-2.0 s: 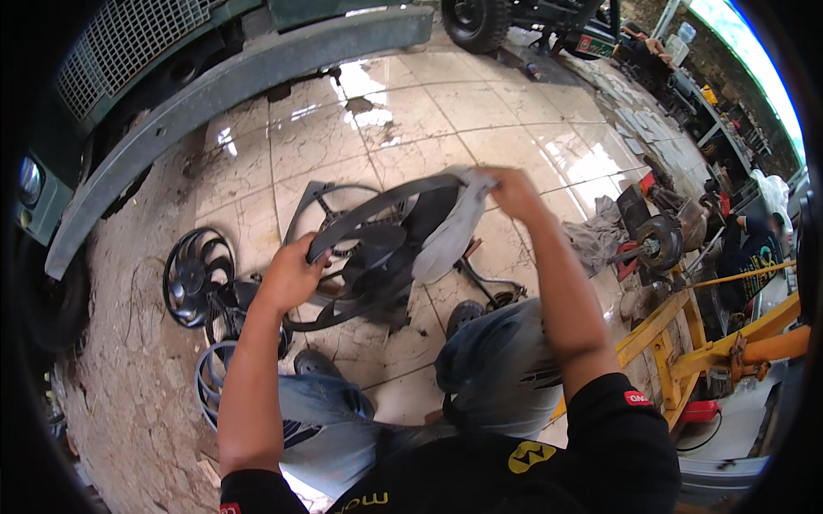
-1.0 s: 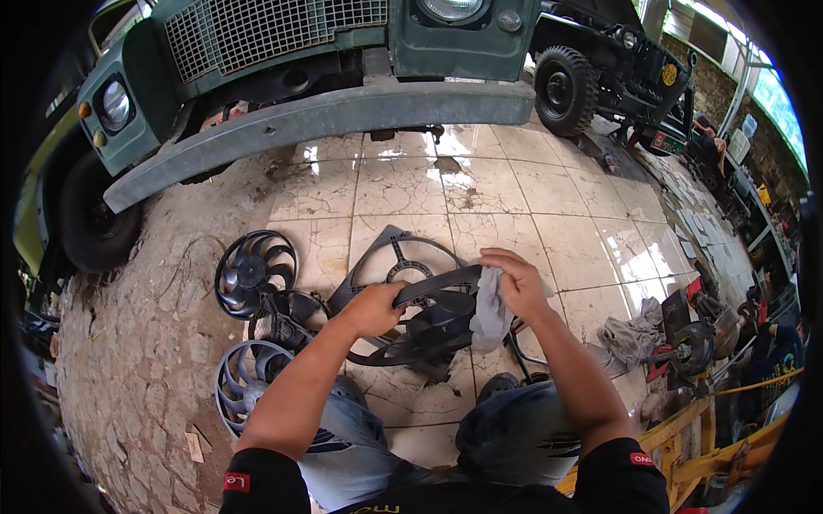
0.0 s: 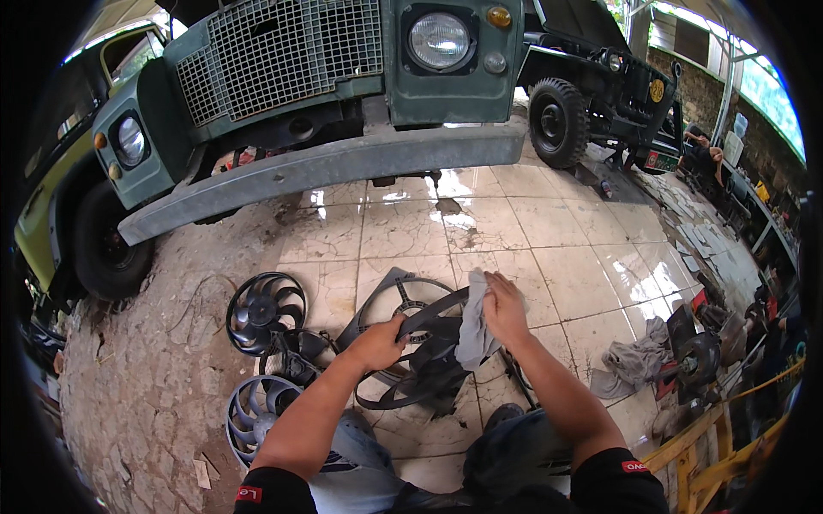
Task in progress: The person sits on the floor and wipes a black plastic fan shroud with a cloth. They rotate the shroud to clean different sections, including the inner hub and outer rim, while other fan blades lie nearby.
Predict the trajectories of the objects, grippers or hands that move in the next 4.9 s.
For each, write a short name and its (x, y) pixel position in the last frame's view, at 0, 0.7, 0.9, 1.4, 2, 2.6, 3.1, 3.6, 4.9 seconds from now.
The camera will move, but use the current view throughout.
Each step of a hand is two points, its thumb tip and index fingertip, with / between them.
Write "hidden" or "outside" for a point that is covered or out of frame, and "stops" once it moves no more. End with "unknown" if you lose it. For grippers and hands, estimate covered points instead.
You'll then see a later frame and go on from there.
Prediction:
light gray wiping cloth: (475, 324) (459, 321) (487, 325) (484, 313) (460, 304) (490, 324) (467, 326) (459, 319) (486, 328)
left hand: (410, 340)/(406, 325) (407, 345)/(403, 332) (405, 343)/(402, 329) (399, 351)/(409, 329) (400, 344)/(402, 330) (399, 343)/(394, 329) (395, 333)/(390, 321) (400, 333)/(398, 325) (399, 335)/(391, 328)
right hand: (485, 292)/(484, 278) (473, 318)/(456, 293) (526, 295)/(519, 272) (466, 331)/(447, 313) (463, 322)/(442, 304) (498, 306)/(486, 282) (481, 314)/(461, 291) (481, 314)/(459, 289) (493, 315)/(484, 290)

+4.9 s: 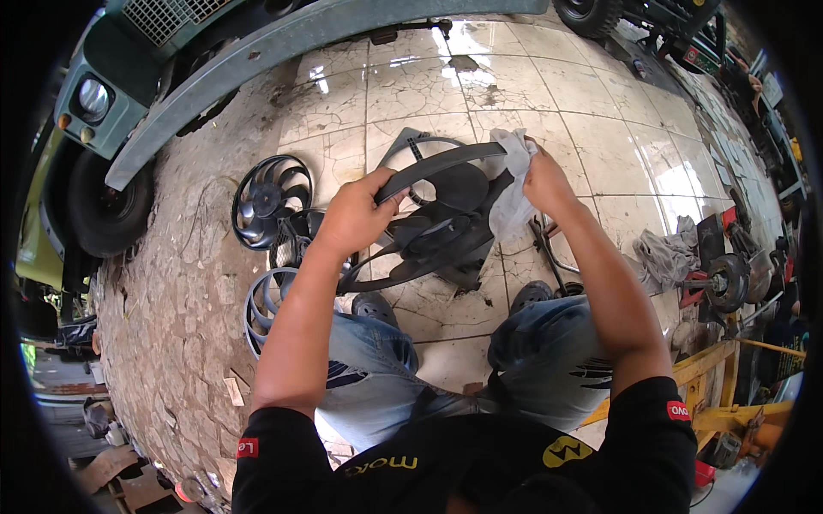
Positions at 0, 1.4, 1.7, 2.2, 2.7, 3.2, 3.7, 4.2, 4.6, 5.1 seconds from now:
black plastic ring fan: (435, 218) (433, 210) (444, 207) (454, 213) (461, 210) (444, 206) (445, 203) (445, 198) (445, 203) (446, 207)
light gray wiping cloth: (512, 186) (467, 143) (503, 159) (526, 166) (475, 151) (498, 140) (494, 151) (525, 149) (501, 158) (478, 160)
left hand: (406, 195)/(396, 189) (404, 182)/(396, 168) (395, 181)/(389, 166) (411, 194)/(403, 183) (415, 184)/(401, 180) (414, 176)/(400, 176) (419, 175)/(403, 174) (410, 175)/(393, 176) (409, 175)/(395, 174) (415, 175)/(401, 177)
right hand: (520, 172)/(508, 141) (486, 166)/(469, 132) (516, 168)/(498, 136) (498, 181)/(470, 148) (493, 158)/(489, 147) (518, 150)/(510, 115) (498, 167)/(486, 125) (550, 157)/(531, 121) (536, 161)/(508, 128) (489, 163)/(463, 130)

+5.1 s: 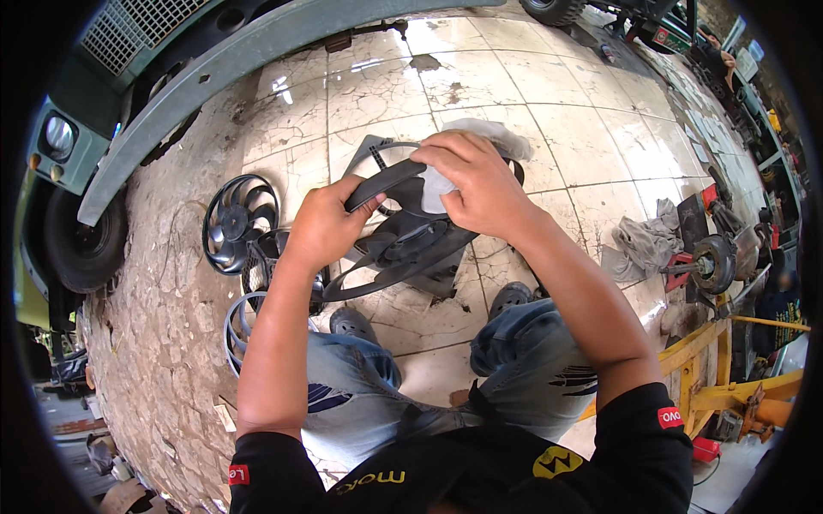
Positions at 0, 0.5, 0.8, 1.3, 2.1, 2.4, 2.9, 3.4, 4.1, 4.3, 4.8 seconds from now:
black plastic ring fan: (414, 229) (408, 228) (427, 223) (421, 222) (424, 225) (422, 229) (436, 220) (434, 225) (436, 232) (439, 226) (445, 227)
light gray wiping cloth: (444, 177) (446, 162) (492, 171) (467, 165) (465, 158) (435, 175) (457, 158) (484, 155) (468, 169) (496, 163) (503, 167)
left hand: (379, 199)/(364, 200) (369, 200)/(355, 197) (366, 203)/(357, 204) (368, 197)/(357, 196) (364, 200)/(356, 201) (369, 207)/(360, 204) (357, 213)/(346, 196) (387, 214)/(375, 207) (358, 222)/(375, 213) (355, 222)/(372, 213) (357, 229)/(373, 217)
right hand: (456, 179)/(425, 147) (450, 191)/(427, 140) (504, 164)/(499, 141) (472, 176)/(459, 137) (484, 167)/(469, 132) (452, 179)/(430, 146) (478, 169)/(456, 136) (505, 166)/(484, 133) (483, 176)/(466, 146) (504, 170)/(498, 147) (508, 177)/(504, 154)

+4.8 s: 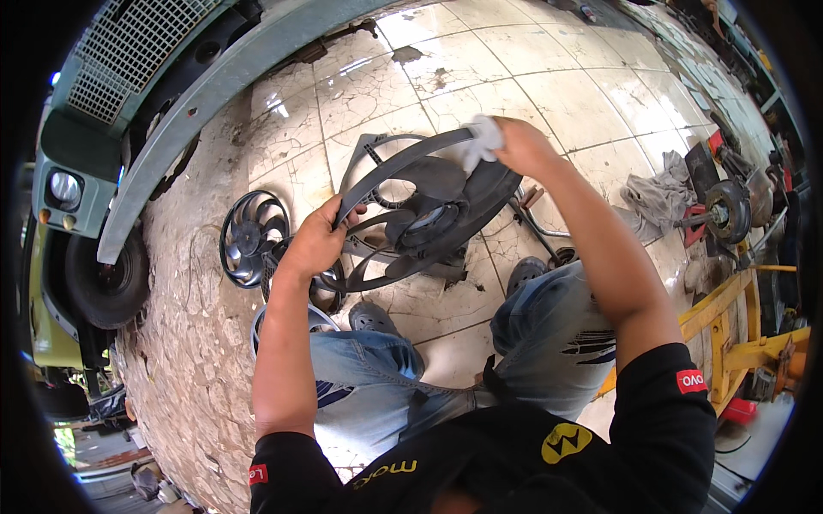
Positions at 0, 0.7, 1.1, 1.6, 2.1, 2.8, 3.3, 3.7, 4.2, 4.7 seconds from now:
black plastic ring fan: (431, 209) (402, 229) (387, 221) (394, 221) (397, 229) (400, 214) (407, 218) (407, 228) (404, 217) (401, 220)
light gray wiping cloth: (480, 141) (385, 172) (453, 155) (442, 143) (398, 161) (498, 87) (461, 146) (390, 175) (481, 142) (423, 151)
left hand: (347, 226)/(360, 212) (356, 215)/(338, 208) (345, 215)/(329, 214) (356, 214)/(338, 211) (354, 211)/(349, 207) (338, 199)/(342, 197) (348, 210)/(351, 205) (355, 206)/(357, 204) (344, 207)/(348, 204) (330, 214)/(334, 203)
right hand: (487, 150)/(479, 129) (402, 181)/(369, 153) (453, 148)/(440, 122) (458, 150)/(454, 125) (433, 167)/(394, 135) (516, 89)/(517, 72) (472, 157)/(448, 130) (411, 187)/(387, 146) (480, 151)/(477, 128) (446, 156)/(426, 133)

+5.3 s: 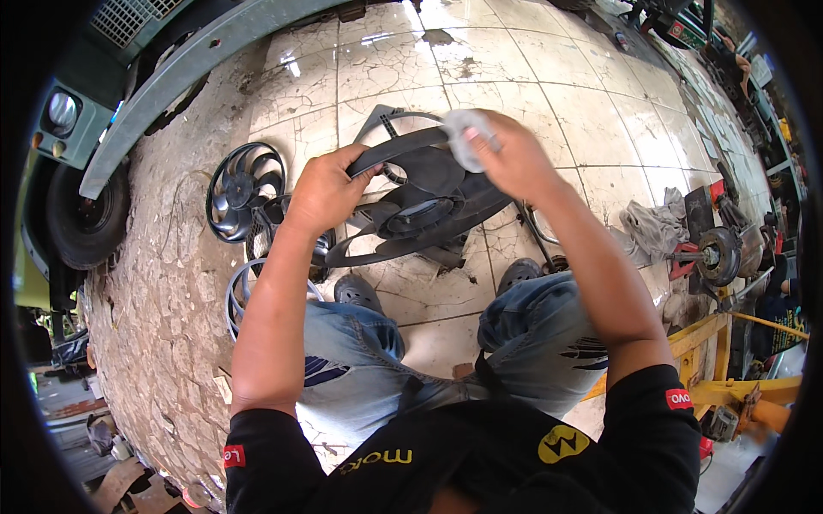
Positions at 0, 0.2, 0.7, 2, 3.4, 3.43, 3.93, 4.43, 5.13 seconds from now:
light gray wiping cloth: (468, 137) (517, 144) (525, 150) (492, 125) (428, 139) (430, 139) (444, 135) (471, 125) (472, 149)
left hand: (379, 170)/(372, 162) (378, 166)/(374, 160) (361, 165)/(366, 158) (359, 160)/(358, 158) (392, 164)/(378, 156) (391, 166)/(377, 159) (385, 164)/(378, 157) (387, 151)/(377, 138) (389, 153)/(378, 134)
right hand: (469, 136)/(464, 120) (504, 121)/(496, 125) (519, 130)/(511, 138) (491, 140)/(493, 117) (453, 150)/(433, 119) (456, 147)/(433, 118) (460, 145)/(446, 110) (472, 154)/(461, 130) (456, 188)/(437, 174)

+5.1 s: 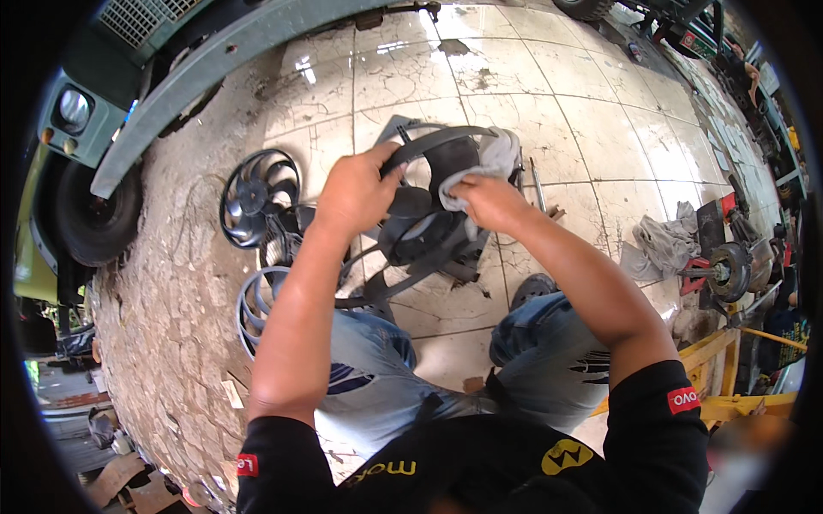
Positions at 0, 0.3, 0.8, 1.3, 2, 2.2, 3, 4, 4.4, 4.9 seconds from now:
light gray wiping cloth: (486, 164) (485, 165) (502, 180) (453, 165) (471, 182) (475, 180) (486, 208) (485, 230) (470, 236) (460, 258)
left hand: (404, 170)/(392, 150) (408, 173)/(394, 156) (422, 164)/(400, 165) (408, 156)/(384, 157) (399, 164)/(381, 169) (398, 167)/(380, 173) (409, 186)/(390, 182) (403, 188)/(386, 184) (399, 178)/(381, 177) (404, 176)/(384, 176)
right hand: (469, 204)/(451, 190) (450, 198)/(428, 187) (439, 217)/(422, 206) (470, 176)/(454, 161) (487, 170)/(477, 155) (477, 181)/(455, 160) (470, 195)/(457, 174) (477, 207)/(460, 189) (481, 219)/(458, 190) (465, 222)/(455, 208)

